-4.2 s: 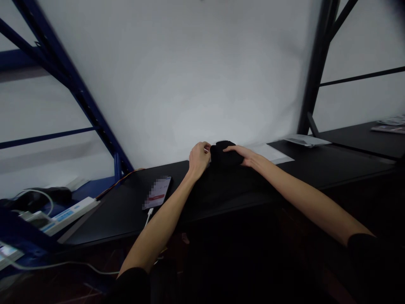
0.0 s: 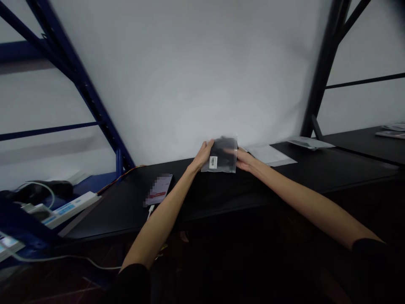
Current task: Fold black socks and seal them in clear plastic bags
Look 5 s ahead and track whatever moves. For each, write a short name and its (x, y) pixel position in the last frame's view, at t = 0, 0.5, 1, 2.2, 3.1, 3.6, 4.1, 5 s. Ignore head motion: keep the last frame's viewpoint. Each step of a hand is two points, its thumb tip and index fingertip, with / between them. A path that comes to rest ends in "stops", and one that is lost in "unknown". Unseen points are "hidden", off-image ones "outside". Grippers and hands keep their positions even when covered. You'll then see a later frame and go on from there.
black sock: (223, 153) (225, 153) (223, 151) (222, 156) (218, 159) (225, 162) (224, 164) (219, 163)
clear plastic bag with label: (220, 155) (226, 157) (225, 156) (223, 160) (218, 162) (223, 163) (222, 164) (219, 163)
left hand: (212, 139)/(211, 141) (223, 145)/(222, 145) (223, 145)/(221, 145) (222, 147)/(211, 146) (211, 134)/(212, 137) (227, 137)/(226, 141) (224, 138)/(222, 143) (224, 136)/(223, 138)
right hand: (222, 150)/(222, 147) (222, 152)/(220, 150) (223, 150)/(224, 146) (226, 144)/(229, 147) (221, 147)/(221, 145) (228, 135)/(230, 144) (229, 135)/(233, 142) (225, 137)/(230, 144)

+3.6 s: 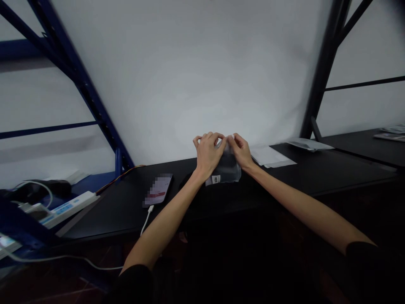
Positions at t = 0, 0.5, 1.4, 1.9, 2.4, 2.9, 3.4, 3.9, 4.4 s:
black sock: (225, 163) (224, 165) (221, 163) (216, 159) (201, 145) (214, 158) (228, 136) (230, 145) (232, 145)
clear plastic bag with label: (223, 164) (222, 165) (221, 163) (218, 158) (203, 144) (216, 154) (230, 138) (231, 145) (232, 146)
left hand: (227, 138)/(226, 142) (224, 139)/(223, 143) (224, 136)/(223, 139) (207, 126)/(207, 129) (186, 113)/(186, 117) (227, 129)/(231, 130) (205, 144)/(211, 144) (216, 164)/(213, 164) (216, 167)/(213, 159)
right hand: (228, 136)/(231, 145) (230, 136)/(233, 143) (226, 138)/(230, 145) (219, 144)/(226, 150) (217, 155)/(225, 158) (217, 149)/(221, 158) (234, 137)/(234, 141) (235, 141)/(237, 145) (232, 151)/(236, 156)

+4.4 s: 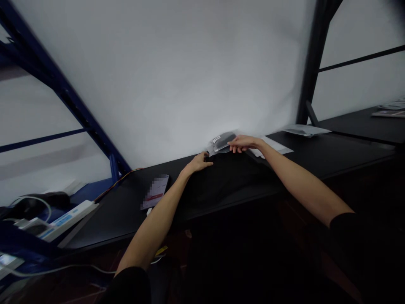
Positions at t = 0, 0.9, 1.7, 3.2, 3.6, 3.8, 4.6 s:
left hand: (212, 163)/(209, 155) (207, 160)/(209, 157) (209, 171)/(215, 171) (214, 178)/(215, 176) (213, 177)/(214, 176) (212, 174)/(211, 174) (199, 174)/(203, 169)
right hand: (227, 146)/(231, 150) (241, 152)/(233, 150) (241, 163)/(250, 158) (254, 185)/(244, 178) (252, 180)/(245, 172) (248, 166)/(244, 163) (259, 161)/(252, 159)

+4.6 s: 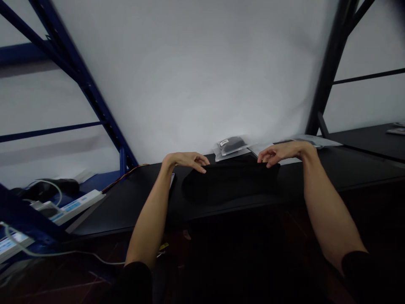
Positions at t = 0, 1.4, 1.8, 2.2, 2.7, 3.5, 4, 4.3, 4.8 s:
black sock: (233, 171) (221, 169) (220, 168) (221, 166) (233, 165) (228, 166) (229, 163) (226, 163) (230, 160)
left hand: (206, 174)/(210, 170) (203, 163)/(203, 161) (205, 158)/(204, 156) (217, 152)/(216, 152) (232, 162)/(237, 159) (225, 158)/(217, 163) (226, 166)/(220, 159) (221, 160)/(216, 155) (228, 152)/(224, 148)
right hand: (267, 167)/(260, 164) (221, 182)/(211, 173) (222, 180)/(213, 175) (223, 174)/(223, 177) (230, 158)/(236, 158) (234, 164)/(236, 160) (243, 168)/(237, 165) (237, 170)/(231, 170) (232, 166)/(231, 169)

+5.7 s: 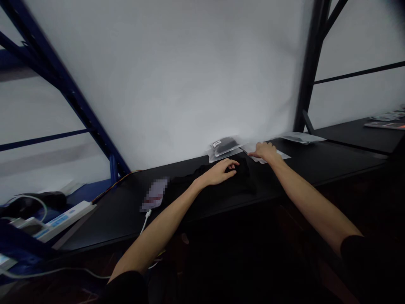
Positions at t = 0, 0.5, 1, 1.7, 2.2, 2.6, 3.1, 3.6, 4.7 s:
black sock: (239, 166) (239, 166) (239, 166) (239, 166) (234, 159) (232, 159) (220, 147) (223, 155) (226, 159)
clear plastic bag: (264, 154) (266, 153) (227, 146) (216, 150) (207, 158) (207, 161) (216, 172) (214, 173) (210, 168)
left hand: (236, 172)/(240, 166) (236, 172)/(241, 165) (221, 149)/(219, 137) (209, 156)/(212, 152) (230, 166)/(230, 156) (233, 171)/(230, 157) (221, 151)/(220, 150) (226, 156)/(221, 147) (213, 159)/(217, 158)
right hand: (248, 153)/(258, 149) (263, 150)/(266, 146) (237, 139)/(236, 138) unknown

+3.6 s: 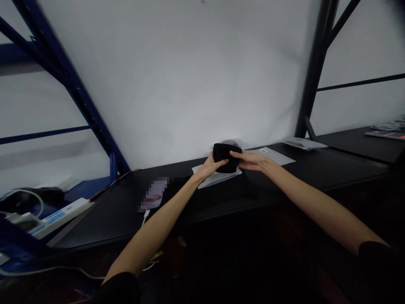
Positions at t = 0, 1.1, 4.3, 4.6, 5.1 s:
black sock: (227, 157) (230, 162) (222, 166) (219, 161) (218, 164)
clear plastic bag: (215, 175) (211, 169) (223, 164) (219, 160) (222, 165)
left hand: (228, 159)/(223, 149) (215, 161)/(218, 160) (223, 153)/(219, 151) (217, 150)/(212, 148) (222, 154)/(218, 154)
right hand: (229, 153)/(223, 154) (228, 159)/(224, 159) (221, 162)/(222, 161) stops

